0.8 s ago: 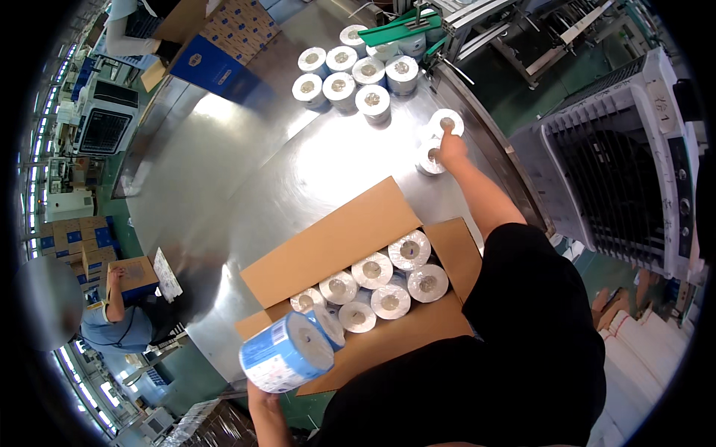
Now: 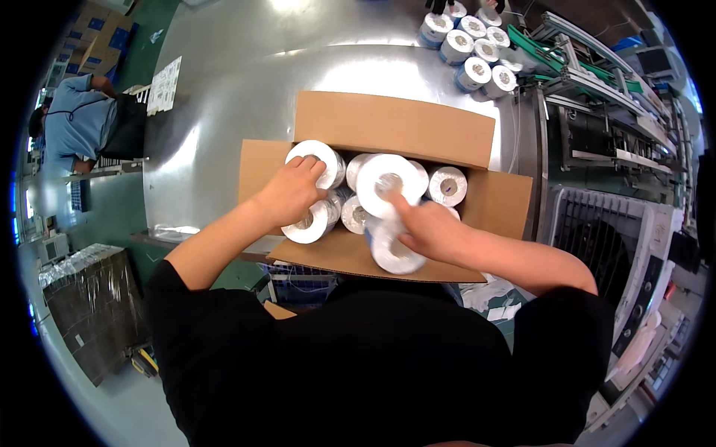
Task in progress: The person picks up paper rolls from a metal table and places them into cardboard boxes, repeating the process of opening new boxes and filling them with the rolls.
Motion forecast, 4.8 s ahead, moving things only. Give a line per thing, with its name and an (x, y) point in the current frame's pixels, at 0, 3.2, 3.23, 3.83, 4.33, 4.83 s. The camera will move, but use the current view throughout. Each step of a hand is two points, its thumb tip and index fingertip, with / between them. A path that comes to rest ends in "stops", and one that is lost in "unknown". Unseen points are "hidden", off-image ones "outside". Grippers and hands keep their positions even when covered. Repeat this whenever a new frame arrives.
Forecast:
brown cardboard box with blue print: (386, 192) (386, 192) (386, 192) (395, 170) (394, 170) (260, 155)
pair of wrapped paper rolls: (392, 212) (366, 276) (366, 276) (366, 276) (366, 276) hidden
left hand: (309, 207)/(324, 195) (379, 194)/(390, 165) (367, 183)/(373, 148) (339, 183)/(334, 173) (396, 104)/(387, 96) (349, 200)/(331, 160)
right hand: (405, 235)/(395, 190) (467, 213)/(483, 188) (479, 209)/(502, 189) (447, 179)/(444, 188) (446, 208)/(456, 191) (379, 211)/(376, 199)

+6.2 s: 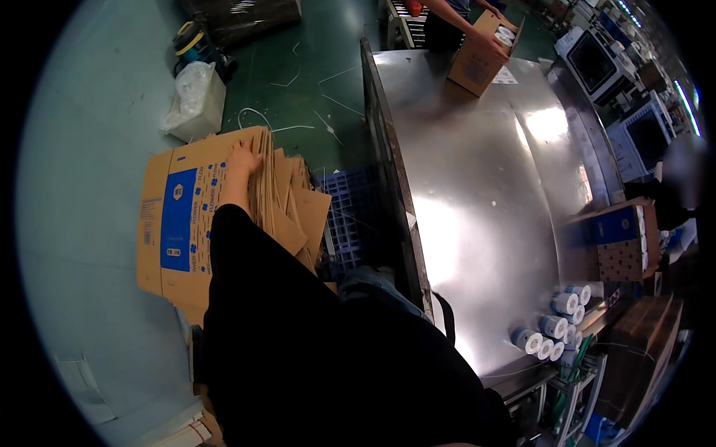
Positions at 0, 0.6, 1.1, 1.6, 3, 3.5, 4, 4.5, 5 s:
brown cardboard box with blue print: (192, 215) (194, 219) (571, 363) (534, 430) (521, 426) (521, 427) (526, 431) (527, 429) (530, 416)
left hand: (258, 156)/(249, 135) (261, 159)/(262, 135) (424, 266)/(455, 265) (539, 282)/(554, 270) unknown
right hand: (425, 352)/(431, 348) (428, 340)/(432, 334) (489, 304)/(535, 285) (497, 377)/(506, 383) (472, 384)/(485, 391) (473, 379)/(485, 384) (473, 377)/(485, 384) (472, 383)/(487, 392) (478, 382)/(494, 390)

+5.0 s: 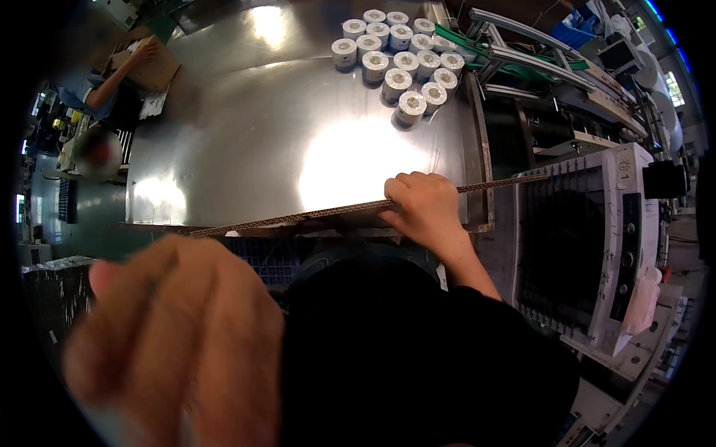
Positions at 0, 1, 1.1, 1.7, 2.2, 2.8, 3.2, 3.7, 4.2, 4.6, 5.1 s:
brown cardboard box with blue print: (360, 209) (340, 188) (333, 189) (341, 191) (342, 180) (333, 179) (323, 145) (326, 147) (323, 157) (298, 164) (252, 159)
right hand: (385, 214)/(398, 199) (378, 178)/(403, 164) (378, 177)/(403, 163) (366, 170)/(392, 152) (446, 151)/(469, 141) (384, 192)/(421, 188) (365, 146)/(383, 146) (386, 152)/(413, 109) (382, 151)/(412, 119) (373, 138)/(384, 121) (320, 186)/(325, 162)

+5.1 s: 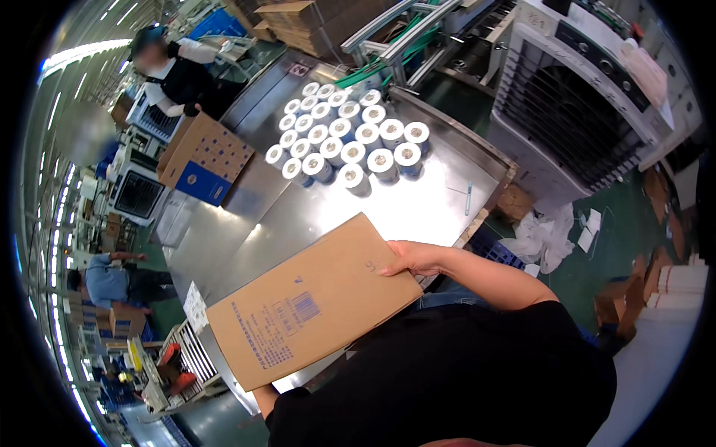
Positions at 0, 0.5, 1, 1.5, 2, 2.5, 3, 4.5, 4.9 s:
brown cardboard box with blue print: (313, 299) (384, 221) (351, 248) (374, 250) (372, 259) (366, 264) (384, 279) (362, 266) (362, 266)
pair of wrapped paper rolls: hidden hidden hidden hidden hidden hidden hidden (381, 260) (364, 290)
left hand: (228, 343)/(237, 326) (327, 297)/(325, 291) (289, 292)/(285, 285) (298, 288)/(296, 295) (305, 271)/(288, 266) (272, 258)/(289, 265) (351, 240)/(351, 245) (341, 302)/(340, 296) (344, 280)/(345, 278)
right hand: (378, 271)/(364, 253) (322, 291)/(316, 262) (375, 198)/(381, 156) (467, 186)/(466, 171) (443, 212)/(440, 206) (385, 174)/(394, 173) (400, 203)/(402, 192) (391, 254)/(368, 241) (365, 302)/(360, 293)

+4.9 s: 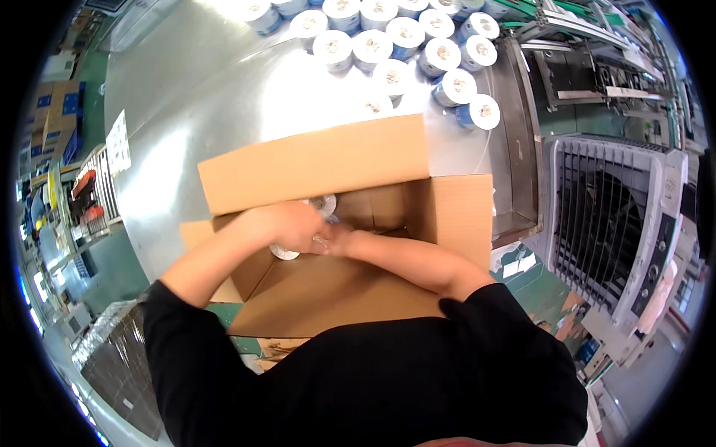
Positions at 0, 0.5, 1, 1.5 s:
pair of wrapped paper rolls: (383, 92) (381, 97) (393, 37) (364, 215)
pair of wrapped paper rolls: (467, 101) (469, 104) (469, 107) (454, 134)
left hand: (322, 239)/(321, 230) (374, 107)/(392, 105) (371, 57)/(383, 33) (369, 223)/(368, 205)
right hand: (321, 247)/(319, 228) (467, 102)/(488, 111) (462, 105)/(487, 113) (492, 183)/(520, 129)

